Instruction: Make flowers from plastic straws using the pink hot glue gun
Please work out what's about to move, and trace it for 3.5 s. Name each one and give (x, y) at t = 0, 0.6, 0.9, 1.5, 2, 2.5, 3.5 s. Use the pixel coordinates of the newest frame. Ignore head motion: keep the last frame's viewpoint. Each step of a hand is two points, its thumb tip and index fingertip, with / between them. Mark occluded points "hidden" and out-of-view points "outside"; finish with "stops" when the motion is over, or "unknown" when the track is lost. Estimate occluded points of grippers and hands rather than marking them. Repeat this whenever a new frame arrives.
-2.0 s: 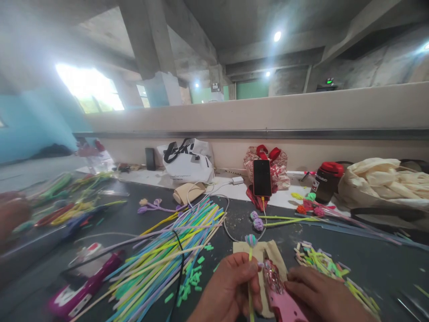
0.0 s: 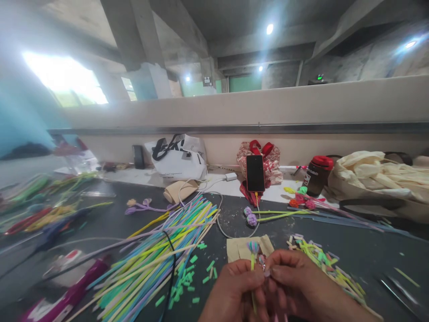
straw flower with multicolored bud and yellow-green stem: (253, 254) (258, 257) (266, 266) (279, 291) (280, 297) (280, 296) (278, 279)
left hand: (265, 274)/(265, 288) (263, 271)/(269, 292) (273, 283)/(283, 306) (283, 317)/outside (283, 317)/outside (280, 314)/outside (276, 292)/(289, 319)
right hand: (269, 269)/(267, 276) (278, 277)/(270, 277) (291, 266)/(288, 277) (290, 287)/(290, 298) (291, 302)/(290, 309) (290, 301)/(288, 307) (297, 271)/(287, 276)

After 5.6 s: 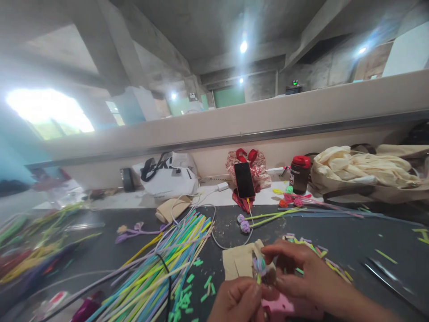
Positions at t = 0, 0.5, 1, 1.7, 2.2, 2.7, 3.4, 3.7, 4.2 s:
straw flower with multicolored bud and yellow-green stem: (259, 271) (266, 280) (264, 280) (263, 282) (264, 283) (261, 277) (271, 292) (272, 296) (275, 301)
right hand: (277, 282)/(261, 265) (278, 272)/(269, 271) (277, 279)/(272, 286) (271, 280)/(273, 290) (273, 283)/(274, 293) (275, 258)/(267, 260) (278, 284)/(278, 295) (276, 286)/(278, 297) (288, 318)/(264, 282)

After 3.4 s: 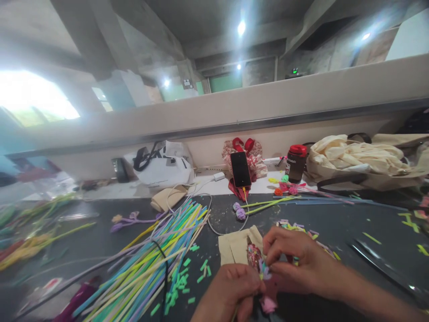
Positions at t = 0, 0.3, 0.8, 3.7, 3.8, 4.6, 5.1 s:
left hand: (261, 276)/(264, 297) (265, 282)/(265, 300) (264, 289)/(267, 307) unknown
right hand: (270, 265)/(271, 275) (269, 267)/(270, 277) (280, 294)/(258, 263) (262, 267)/(256, 267) (261, 268)/(255, 268) (260, 264)/(257, 272) (266, 286)/(253, 259)

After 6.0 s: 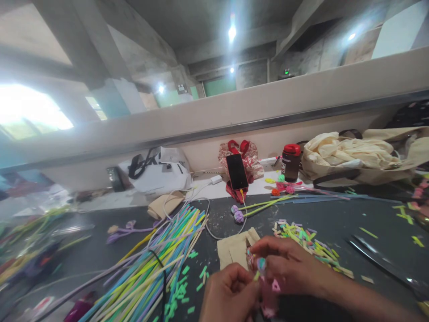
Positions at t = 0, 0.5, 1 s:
straw flower with multicolored bud and yellow-green stem: (260, 269) (268, 275) (269, 274)
left hand: (261, 281)/(254, 294) (274, 283)/(260, 298) (266, 287)/(261, 298)
right hand: (265, 267)/(253, 260) (271, 293)/(259, 281) (275, 283)/(263, 285)

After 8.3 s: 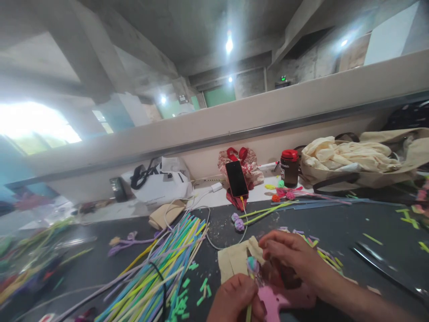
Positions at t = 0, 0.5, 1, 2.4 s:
straw flower with multicolored bud and yellow-green stem: hidden (254, 273) (241, 295) (229, 265)
right hand: (264, 248)/(260, 254) (263, 253)/(269, 262) (265, 264)/(266, 265) (291, 302)/(282, 300)

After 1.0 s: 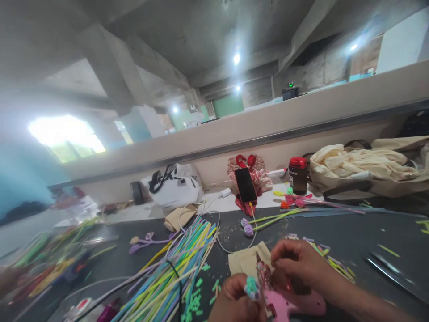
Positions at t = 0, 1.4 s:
straw flower with multicolored bud and yellow-green stem: (252, 290) (240, 264)
left hand: (255, 296)/(251, 309) (244, 264)/(243, 270)
right hand: (274, 266)/(275, 267) (300, 305)/(291, 303)

